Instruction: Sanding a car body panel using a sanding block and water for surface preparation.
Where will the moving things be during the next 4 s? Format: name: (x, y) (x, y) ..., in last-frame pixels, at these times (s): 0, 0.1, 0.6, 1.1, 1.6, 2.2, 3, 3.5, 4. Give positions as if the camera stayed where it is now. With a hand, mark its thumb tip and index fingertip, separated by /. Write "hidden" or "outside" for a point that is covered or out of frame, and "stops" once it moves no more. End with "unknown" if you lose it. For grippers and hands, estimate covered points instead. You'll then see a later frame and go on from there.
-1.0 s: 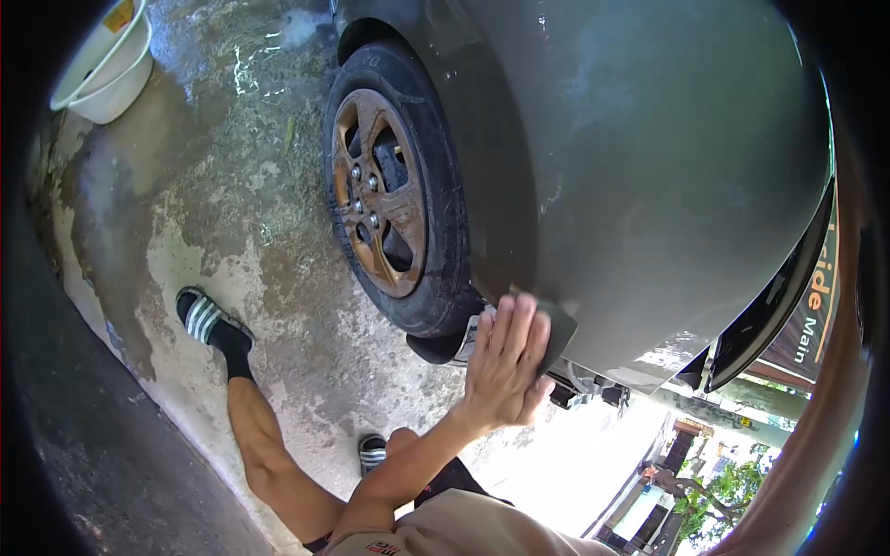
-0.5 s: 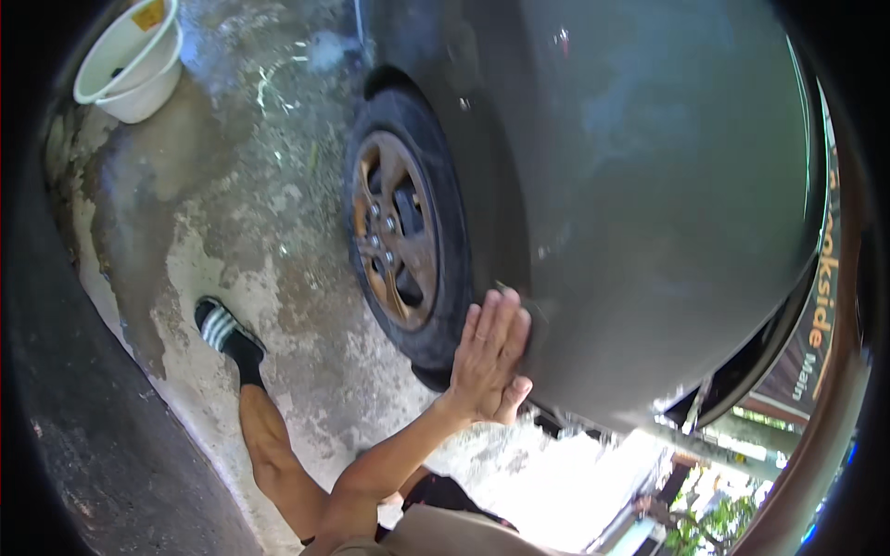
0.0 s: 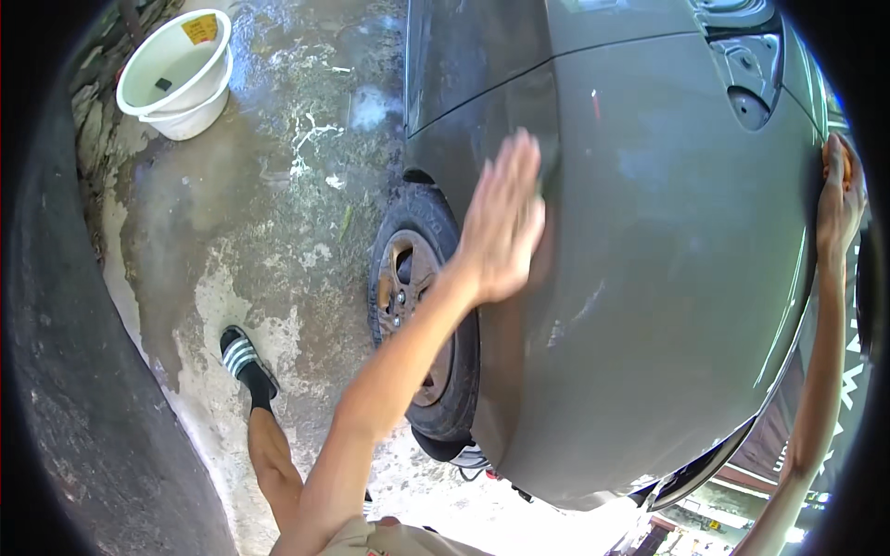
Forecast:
dark sandpaper sheet: (537, 188) (527, 172) (548, 90) (509, 108) (475, 123) (468, 154) (462, 154) (548, 227) (566, 121)
orange cloth: (839, 165) (836, 162) (840, 177) (840, 185) (846, 187) hidden hidden (842, 175) (841, 179)
left hand: (540, 209)/(532, 147) (546, 190)/(531, 128) (564, 108)/(538, 64) (526, 135)/(502, 98) (486, 131)/(467, 108) (478, 166)/(459, 140) (469, 164)/(454, 134) (559, 268)/(554, 201) (573, 131)/(550, 82)

